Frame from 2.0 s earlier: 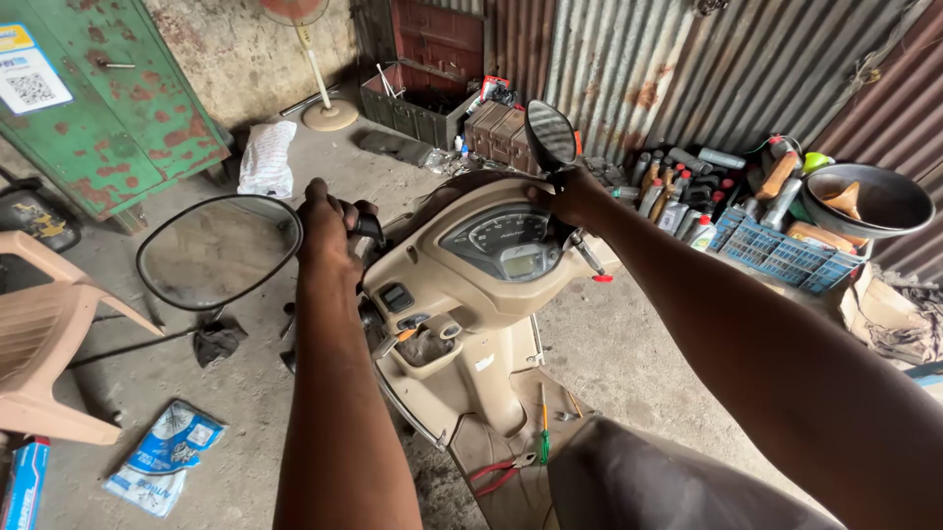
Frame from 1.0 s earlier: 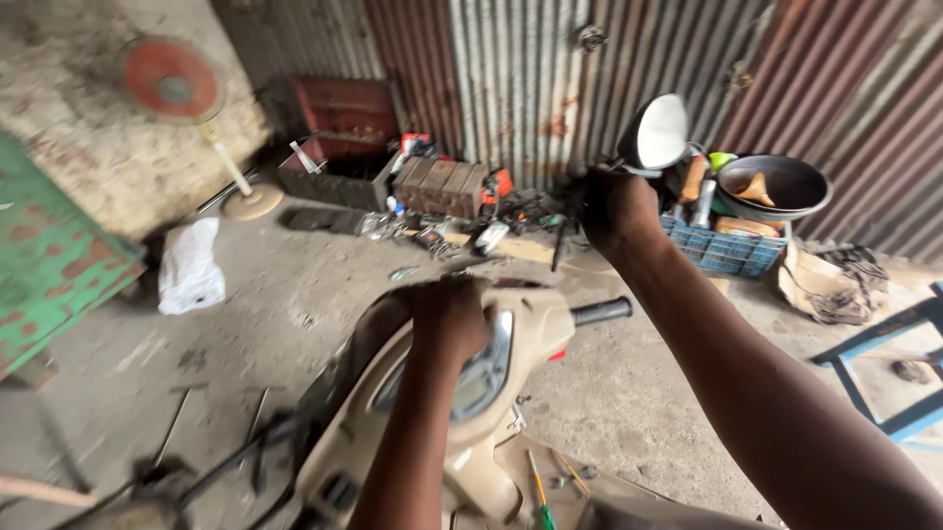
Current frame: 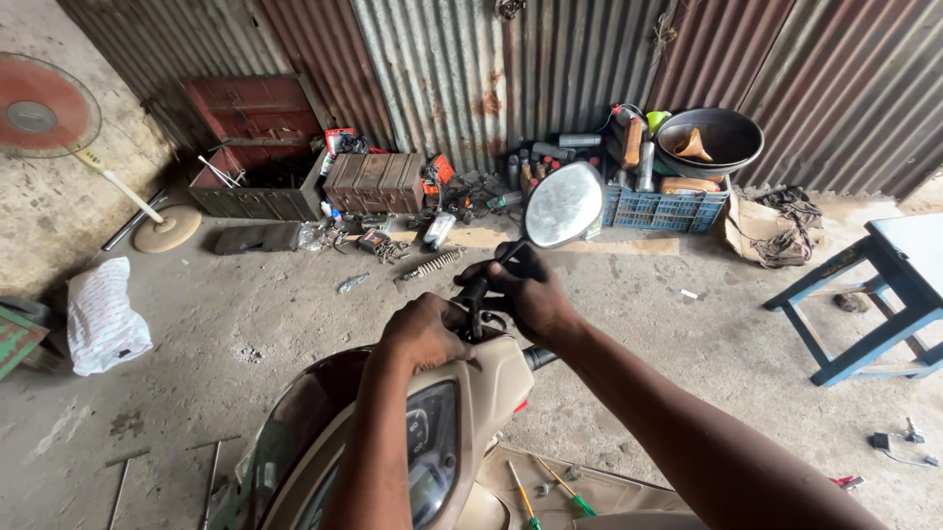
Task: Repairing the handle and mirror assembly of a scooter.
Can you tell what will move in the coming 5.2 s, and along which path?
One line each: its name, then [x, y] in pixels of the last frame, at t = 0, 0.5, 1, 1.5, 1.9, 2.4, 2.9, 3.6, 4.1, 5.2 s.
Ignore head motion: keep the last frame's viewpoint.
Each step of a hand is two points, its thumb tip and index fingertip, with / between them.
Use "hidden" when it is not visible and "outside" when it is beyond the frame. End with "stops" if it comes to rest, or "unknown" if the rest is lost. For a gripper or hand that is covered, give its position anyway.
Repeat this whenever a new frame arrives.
black oval rear-view mirror: [563, 206] [555, 202] [544, 206] [535, 194] [472, 187] [358, 246] [332, 248] [338, 246] [318, 255] [354, 270]
beige scooter handlebar with speedometer: [420, 453] [419, 450] [418, 446] [417, 450] [411, 448] [400, 441] [404, 433] [404, 437] [410, 421] [406, 428]
left hand: [471, 358]/[452, 320] [469, 356]/[458, 329] [467, 353]/[453, 320] [466, 355]/[454, 325] [419, 315]/[419, 303] [388, 337]/[375, 338] [370, 340]/[362, 337] [368, 340]/[356, 335] [382, 345]/[381, 339] [339, 343]/[325, 335]
right hand: [494, 265]/[487, 262] [488, 265]/[487, 262] [492, 252]/[487, 245] [479, 259]/[478, 253] [446, 255]/[448, 258] [429, 288]/[426, 296] [420, 278]/[418, 278] [424, 283]/[424, 282] [407, 286]/[406, 283] [427, 308]/[457, 303]

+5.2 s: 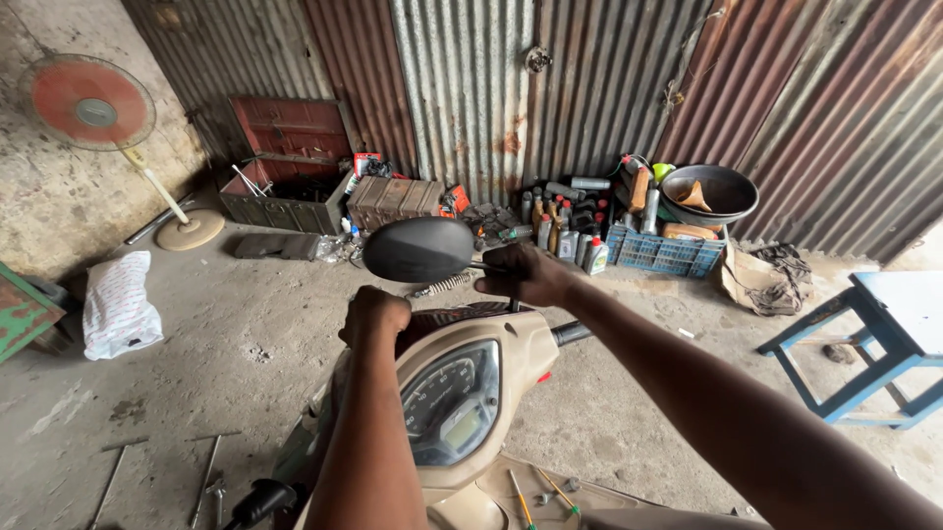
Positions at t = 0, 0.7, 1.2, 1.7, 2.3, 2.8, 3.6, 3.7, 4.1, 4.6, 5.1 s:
black oval rear-view mirror: [420, 250] [519, 254] [633, 267] [623, 242] [628, 244] [631, 244] [634, 247] [632, 245] [578, 198] [520, 212] [389, 234]
right hand: [479, 287]/[503, 286] [514, 263]/[508, 262] [517, 236]/[511, 268] [504, 242]/[507, 272] [502, 243]/[510, 273] [502, 249]/[516, 283] [505, 244]/[511, 278] [506, 244]/[513, 276] [497, 232]/[496, 271] [510, 237]/[496, 263] [476, 262]/[466, 269]

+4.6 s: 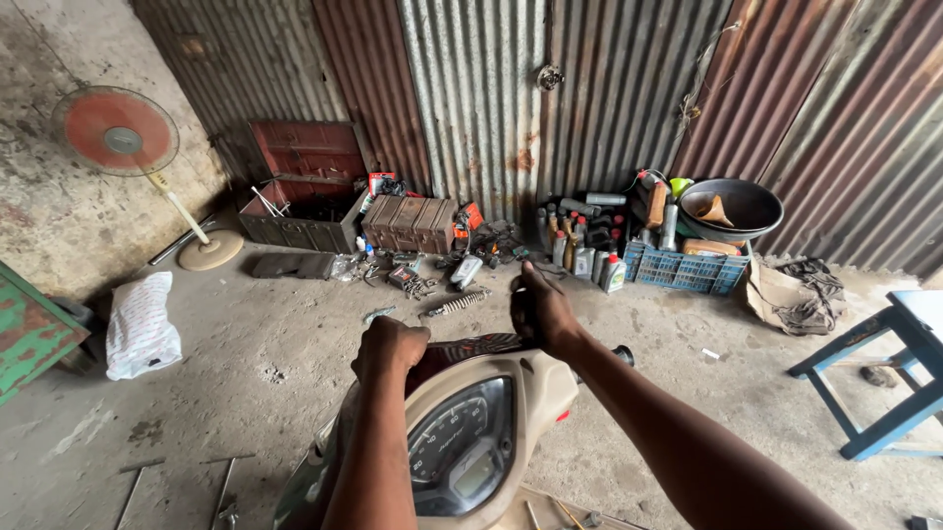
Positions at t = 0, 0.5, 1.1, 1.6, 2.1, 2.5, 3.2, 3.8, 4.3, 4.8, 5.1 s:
black oval rear-view mirror: [539, 236] [405, 260] [545, 353] [618, 229] [525, 224] [428, 295] [677, 292] [486, 229] [424, 336] [516, 257] [541, 279]
left hand: [420, 338]/[405, 343] [412, 339]/[397, 341] [408, 330]/[396, 339] [411, 331]/[396, 342] [411, 326]/[399, 337] [407, 320]/[396, 339] [409, 327]/[395, 342] stops
right hand: [529, 261]/[515, 289] [494, 288]/[484, 295] [521, 334]/[521, 314] [518, 271]/[533, 303] [515, 259]/[504, 265] [498, 302]/[488, 302] [560, 284]/[537, 292] [503, 285]/[497, 303] [494, 331]/[481, 319] [535, 284]/[524, 279] [556, 305]/[538, 303]

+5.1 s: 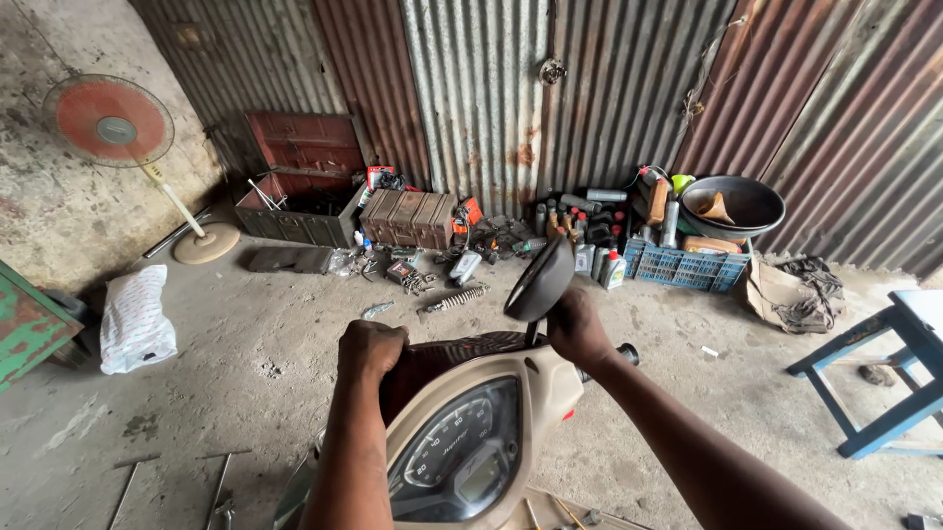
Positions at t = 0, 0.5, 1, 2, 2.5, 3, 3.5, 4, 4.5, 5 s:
black oval rear-view mirror: [541, 280] [545, 287] [592, 332] [508, 218] [569, 227] [621, 224] [604, 221] [579, 225] [521, 225] [496, 226]
beige scooter handlebar with speedometer: [458, 443] [456, 443] [453, 443] [456, 444] [448, 450] [455, 457] [471, 408] [486, 420] [484, 421] [455, 454]
left hand: [406, 331]/[394, 339] [407, 329]/[388, 343] [404, 331]/[390, 341] [404, 329]/[387, 345] [413, 335]/[399, 349] [492, 412]/[480, 375] [487, 425]/[485, 384] [485, 435]/[494, 417] [490, 418]/[477, 376] [467, 341]/[442, 344]
right hand: [556, 306]/[538, 304] [558, 315]/[534, 307] [539, 315]/[535, 294] [522, 255]/[526, 292] [525, 276]/[521, 285] [583, 261]/[561, 270] [585, 261]/[561, 268] [563, 282]/[547, 298] [529, 299]/[512, 315] [516, 298]/[499, 288]

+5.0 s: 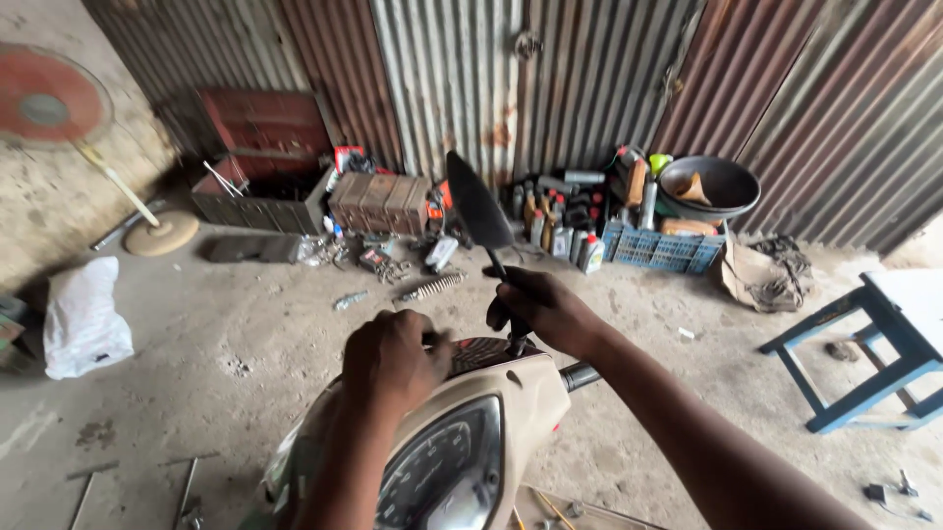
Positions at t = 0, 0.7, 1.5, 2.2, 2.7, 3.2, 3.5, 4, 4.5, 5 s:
black oval rear-view mirror: [479, 203] [496, 354] [385, 254] [500, 198] [509, 347] [589, 202] [394, 204] [637, 338] [379, 257] [603, 218]
beige scooter handlebar with speedometer: [439, 462] [428, 456] [416, 449] [409, 442] [411, 437] [408, 443] stops
left hand: [449, 336]/[421, 339] [357, 345]/[341, 359] [362, 346]/[354, 367] [420, 369]/[420, 343] [417, 363]/[417, 346] [417, 368]/[420, 336] [417, 369]/[414, 339] [421, 374]/[420, 347] [420, 376]/[419, 353] [419, 374]/[419, 343]
right hand: [503, 286]/[484, 274] [530, 340]/[506, 299] [469, 297]/[440, 292] [473, 235]/[474, 238] [494, 356]/[500, 303] [535, 245]/[529, 241] [440, 280]/[436, 258] [550, 298]/[535, 283] [421, 308]/[441, 296] [544, 235]/[530, 240]

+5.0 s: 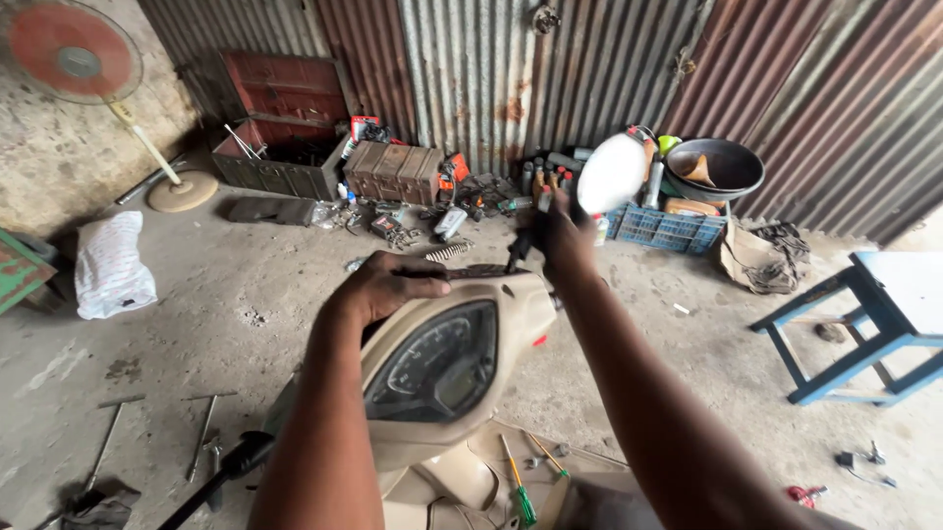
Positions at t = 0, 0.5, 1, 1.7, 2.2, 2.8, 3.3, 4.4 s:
black oval rear-view mirror: [611, 175] [448, 258] [573, 155] [610, 277] [496, 153] [638, 242] [398, 194] [633, 201]
left hand: [445, 296]/[444, 274] [437, 292]/[438, 275] [441, 291]/[439, 275] [437, 290]/[435, 272] [441, 289]/[441, 269] [434, 287]/[435, 270] [433, 288]/[432, 267] [436, 287]/[431, 261]
right hand: [558, 189]/[545, 195] [465, 273]/[467, 247] [543, 181]/[534, 189] [524, 256]/[514, 256] [489, 190]/[490, 193] [549, 237]/[529, 231] [443, 236]/[446, 228] [562, 205]/[556, 219]

